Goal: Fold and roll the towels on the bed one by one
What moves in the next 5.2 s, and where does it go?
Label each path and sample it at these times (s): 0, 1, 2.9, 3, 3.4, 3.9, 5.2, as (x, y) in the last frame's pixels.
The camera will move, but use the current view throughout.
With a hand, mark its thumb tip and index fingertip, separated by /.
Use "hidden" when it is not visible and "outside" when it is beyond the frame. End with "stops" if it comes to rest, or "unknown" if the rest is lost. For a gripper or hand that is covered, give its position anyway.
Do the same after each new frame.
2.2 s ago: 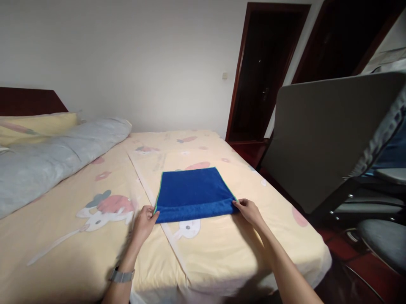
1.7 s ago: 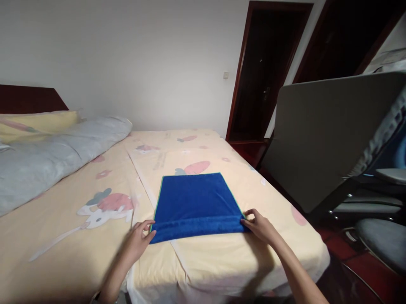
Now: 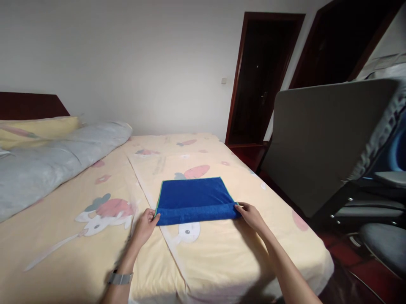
blue towel with green trim: (195, 202) (197, 217) (196, 210) (197, 216) (197, 224) (194, 215) (196, 215)
left hand: (160, 212)/(155, 215) (151, 251)/(164, 238) (154, 212)/(150, 212) unknown
right hand: (236, 204)/(235, 204) (251, 241)/(234, 227) (241, 204)/(239, 202) (243, 211)/(241, 209) (249, 238)/(239, 227) (241, 214)/(237, 211) (204, 225)/(199, 215)

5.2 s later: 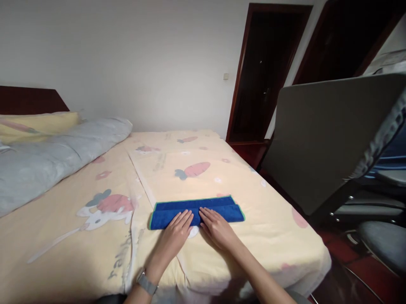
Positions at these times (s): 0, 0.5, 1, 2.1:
left hand: (190, 228)/(196, 215) (171, 231)/(179, 222) (157, 224)/(162, 217) (155, 215)/(158, 207)
right hand: (204, 222)/(199, 211) (232, 222)/(223, 212) (241, 217)/(230, 207) (238, 201)/(234, 197)

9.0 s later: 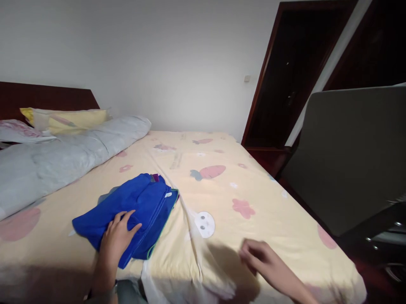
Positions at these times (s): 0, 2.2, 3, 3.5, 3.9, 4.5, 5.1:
plain blue towel: hidden hidden (262, 300) (238, 70) (220, 192) (215, 204) (216, 204)

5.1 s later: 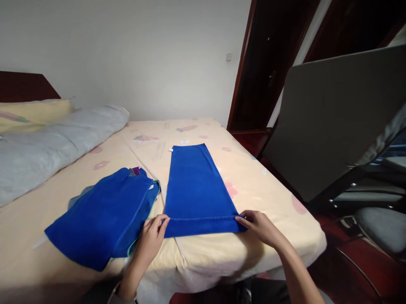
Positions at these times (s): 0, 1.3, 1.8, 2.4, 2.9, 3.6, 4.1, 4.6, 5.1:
left hand: (167, 221)/(169, 220) (170, 231)/(178, 230) (180, 240)/(186, 236) (166, 231)/(171, 229) (168, 219)/(168, 210) (169, 224)/(168, 218) (169, 219)/(167, 212) (168, 218)/(167, 209) (177, 221)/(178, 215)
right hand: (235, 216)/(240, 225) (233, 215)/(230, 214) (215, 235)/(209, 229) (236, 220)/(230, 219) (232, 209)/(231, 205) (234, 214)/(231, 216) (228, 209)/(227, 207) (231, 210)/(228, 209) (232, 211)/(229, 210)

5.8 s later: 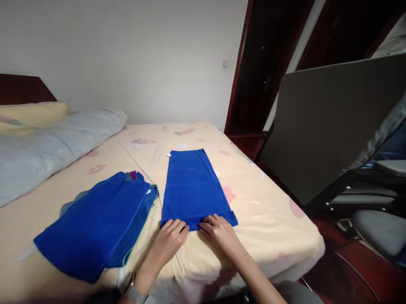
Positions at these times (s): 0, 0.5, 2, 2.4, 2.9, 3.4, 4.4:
left hand: (185, 231)/(189, 229) (173, 235)/(180, 229) (163, 218)/(165, 211) (164, 217)/(162, 215) (165, 212)/(163, 216) (162, 213)/(159, 213) (177, 237)/(188, 223)
right hand: (203, 228)/(200, 226) (229, 227)/(224, 227) (231, 208)/(226, 204) (231, 207)/(229, 207) (228, 202)/(226, 203) (236, 204)/(234, 199) (224, 229)/(217, 214)

